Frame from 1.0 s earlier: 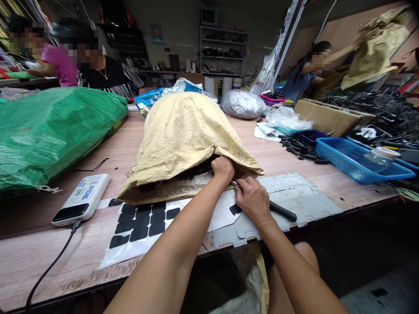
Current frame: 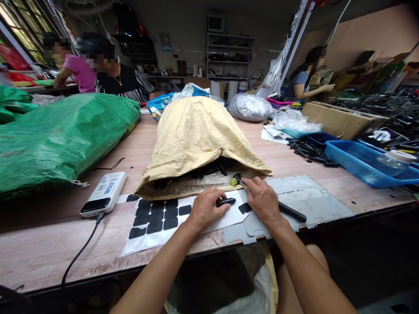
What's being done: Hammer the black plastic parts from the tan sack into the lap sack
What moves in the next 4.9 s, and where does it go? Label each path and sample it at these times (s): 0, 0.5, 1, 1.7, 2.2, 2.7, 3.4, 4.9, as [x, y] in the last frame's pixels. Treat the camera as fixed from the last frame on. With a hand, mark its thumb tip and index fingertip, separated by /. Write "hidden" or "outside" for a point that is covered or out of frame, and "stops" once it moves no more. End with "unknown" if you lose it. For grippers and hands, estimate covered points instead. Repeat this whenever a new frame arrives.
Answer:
mallet with yellow tip and black handle: [268, 198] [268, 209] [269, 215] [270, 196] stops
black plastic part: [225, 201] [224, 200] [225, 200] [225, 200] [245, 258] hidden hidden hidden
left hand: [228, 205]/[227, 201] [227, 205]/[227, 199] [228, 205]/[226, 200] [227, 206]/[225, 201] [245, 267]/[246, 260] [223, 294]/[230, 275] [228, 168]/[223, 165] [222, 205]/[222, 200]
right hand: [247, 187]/[242, 179] [253, 197]/[245, 187] [247, 200]/[238, 189] [249, 182]/[245, 177] stops

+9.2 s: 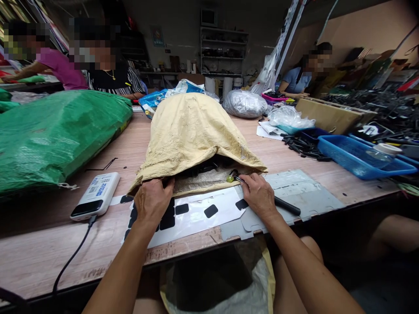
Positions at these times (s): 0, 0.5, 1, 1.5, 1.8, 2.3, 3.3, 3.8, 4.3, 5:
mallet with yellow tip and black handle: [264, 194] [265, 195] [262, 197] [256, 219] [249, 220] [260, 196] stops
right hand: [244, 183]/[240, 178] [244, 183]/[241, 178] [244, 184]/[236, 172] [233, 205]/[219, 193] [225, 208]/[211, 197] [239, 184]/[234, 178] stops

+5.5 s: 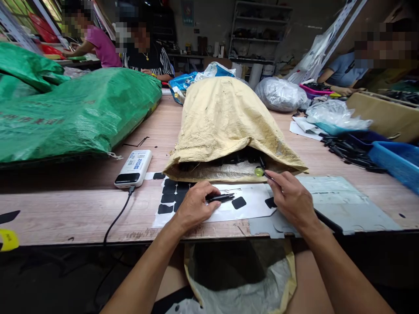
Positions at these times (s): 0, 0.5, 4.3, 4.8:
mallet with yellow tip and black handle: [296, 201] [275, 218] [272, 199] [272, 199]
large tan woven sack: [229, 127] [229, 127] [207, 130] [213, 135]
left hand: [218, 203]/[221, 198] [221, 203]/[225, 197] [174, 150]/[171, 147] [155, 180]/[126, 164]
right hand: [271, 182]/[266, 171] [251, 204]/[242, 187] [248, 135]/[253, 135] [253, 137]/[261, 137]

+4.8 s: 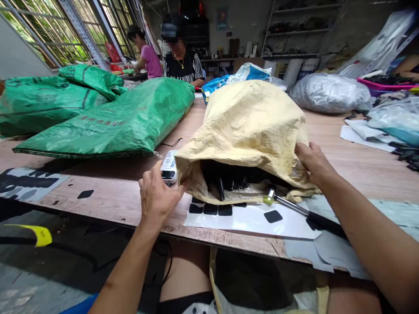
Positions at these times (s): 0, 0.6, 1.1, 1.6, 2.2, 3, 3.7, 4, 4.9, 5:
mallet with yellow tip and black handle: [308, 215] [308, 215] [308, 215] [308, 215] [308, 215] [308, 215] [308, 215] [308, 215] [334, 225] [348, 237]
white power bank: [169, 167] [168, 165] [153, 172] [143, 174] stops
open yellow sack with white lining: [267, 284] [267, 284] [267, 284] [253, 301] [258, 297] [260, 304] [257, 302] stops
left hand: [189, 179]/[167, 162] [174, 178]/[154, 160] [162, 181]/[139, 163] unknown
right hand: [294, 142]/[303, 143] [329, 172]/[363, 158] [326, 204]/[337, 187] outside/[272, 290] outside unknown

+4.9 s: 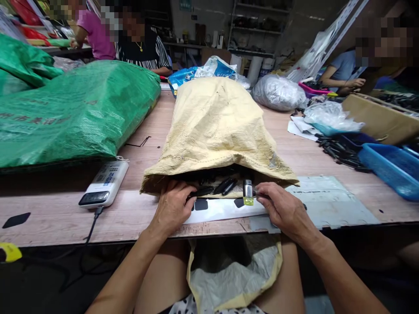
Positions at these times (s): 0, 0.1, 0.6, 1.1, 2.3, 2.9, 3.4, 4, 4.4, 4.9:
mallet with yellow tip and black handle: [280, 201] [287, 208] [294, 266] [266, 242] [262, 244] [267, 239] [290, 224] [290, 223] stops
black plastic part: [202, 191] [201, 192] [221, 209] [226, 213] [224, 211] [225, 212] [225, 213] hidden hidden hidden
black plastic part: [223, 185] [223, 185] [223, 185] [223, 185] [223, 185] [223, 185] [223, 185] [223, 185] [223, 185] [225, 195]
left hand: [193, 197]/[196, 191] [196, 198]/[198, 190] [218, 211]/[215, 208] [226, 218]/[224, 212] [225, 216]/[225, 211] [224, 217]/[225, 212] [223, 216]/[224, 210] [215, 268]/[219, 259] [230, 208]/[232, 209] [221, 203]/[223, 198]
right hand: [261, 199]/[257, 193] [268, 203]/[264, 196] [280, 260]/[271, 242] [266, 250]/[260, 222] [259, 245]/[252, 220] [260, 233]/[254, 211] [276, 209]/[270, 198] stops

